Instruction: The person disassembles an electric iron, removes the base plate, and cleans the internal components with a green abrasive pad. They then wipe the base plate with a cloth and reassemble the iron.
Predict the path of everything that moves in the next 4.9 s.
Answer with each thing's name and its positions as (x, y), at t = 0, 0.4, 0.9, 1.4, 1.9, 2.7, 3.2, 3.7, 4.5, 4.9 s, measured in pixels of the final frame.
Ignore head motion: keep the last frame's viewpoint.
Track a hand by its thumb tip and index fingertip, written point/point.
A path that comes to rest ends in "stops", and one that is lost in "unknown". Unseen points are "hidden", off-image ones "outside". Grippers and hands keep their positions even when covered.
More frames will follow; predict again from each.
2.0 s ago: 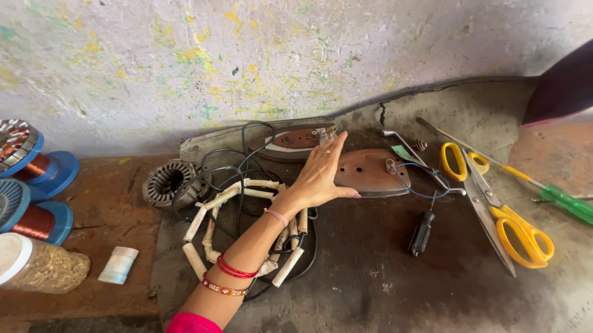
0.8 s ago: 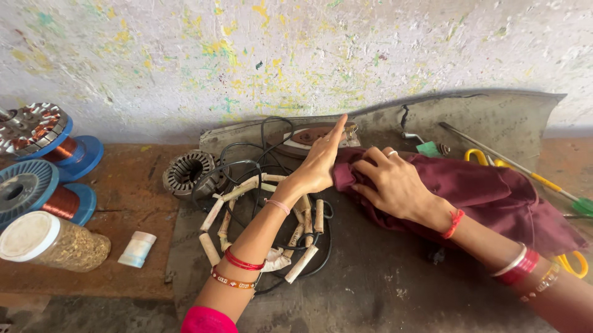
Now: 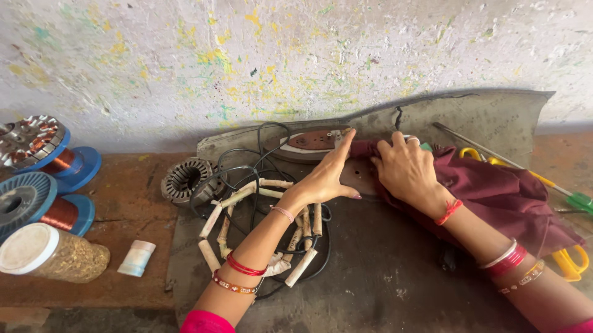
maroon cloth: (477, 194) (465, 204) (465, 201) (464, 205) (493, 214) (505, 222) (461, 231) (487, 234) (468, 142) (480, 147)
green abrasive pad: (425, 147) (425, 147) (425, 147) (425, 147) (425, 147) (425, 147) (427, 159) (474, 124) (441, 131) (413, 138)
left hand: (359, 198)/(351, 128) (353, 196)/(344, 123) (354, 195)/(340, 121) (340, 164)/(335, 126) (348, 158)/(335, 127) (367, 175)/(346, 132) (373, 187)/(364, 147) (428, 230)/(441, 205) (379, 129)/(393, 111) (321, 152)/(326, 122)
right hand: (373, 161)/(385, 154) (349, 185)/(356, 179) (350, 186)/(354, 178) (354, 201)/(345, 186) (390, 199)/(391, 187) (410, 233)/(415, 214) (440, 164)/(430, 151) (488, 125)/(488, 116) (452, 124)/(456, 122) (422, 131)/(424, 127)

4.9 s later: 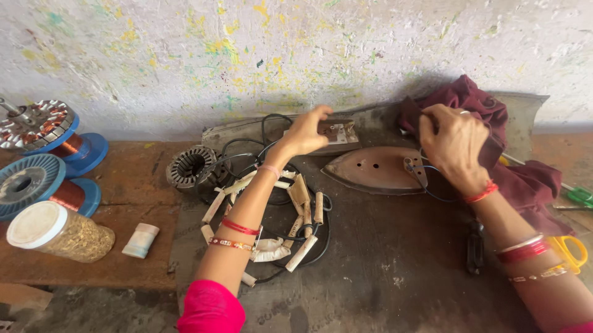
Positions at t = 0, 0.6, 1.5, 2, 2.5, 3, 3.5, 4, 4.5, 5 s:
green abrasive pad: (414, 118) (396, 126) (426, 122) (419, 125) (415, 126) (415, 125) (416, 126) (410, 127) (402, 136) hidden
small rusty iron inner plate with terminals: (326, 135) (320, 128) (323, 135) (322, 135) (322, 135) (326, 133) (357, 153) (361, 160) (362, 157) (357, 157)
left hand: (323, 139)/(329, 110) (320, 156)/(316, 104) (321, 161)/(319, 113) (322, 159)/(320, 115) (324, 160)/(320, 109) (324, 158)/(323, 109) (352, 184)/(362, 127) (356, 196)/(360, 112) (347, 163)/(345, 133) (342, 152)/(342, 150)
right hand: (424, 117)/(426, 114) (410, 130)/(412, 123) (437, 128)/(442, 125) (430, 128)/(435, 125) (427, 131)/(432, 127) (427, 130)/(431, 127) (429, 130)/(434, 127) (423, 130)/(425, 126) (410, 131)/(408, 123) (371, 158)/(377, 148)

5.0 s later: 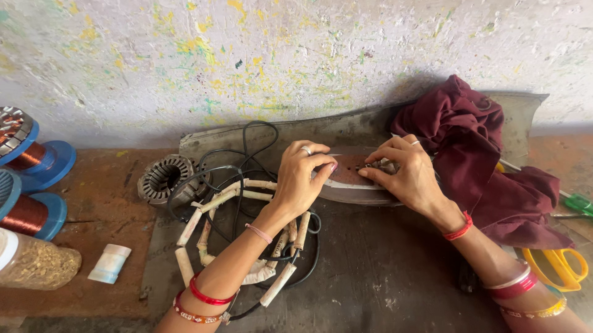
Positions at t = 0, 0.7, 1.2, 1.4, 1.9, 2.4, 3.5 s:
maroon cloth: (468, 153) (468, 153) (468, 153) (468, 153) (468, 153) (467, 136) (491, 136)
bent metal socket wrench: (437, 170) (437, 170) (437, 170) (437, 170) (437, 170) (437, 170) (434, 157)
left hand: (334, 165)/(333, 163) (334, 167)/(335, 164) (355, 201)/(333, 144) (351, 211)/(334, 144) stops
right hand: (365, 172)/(371, 160) (371, 167)/(372, 161) (369, 164)/(373, 157) (418, 128)/(410, 135) (449, 148)/(445, 145) (476, 174)/(472, 137) (437, 163)/(433, 157)

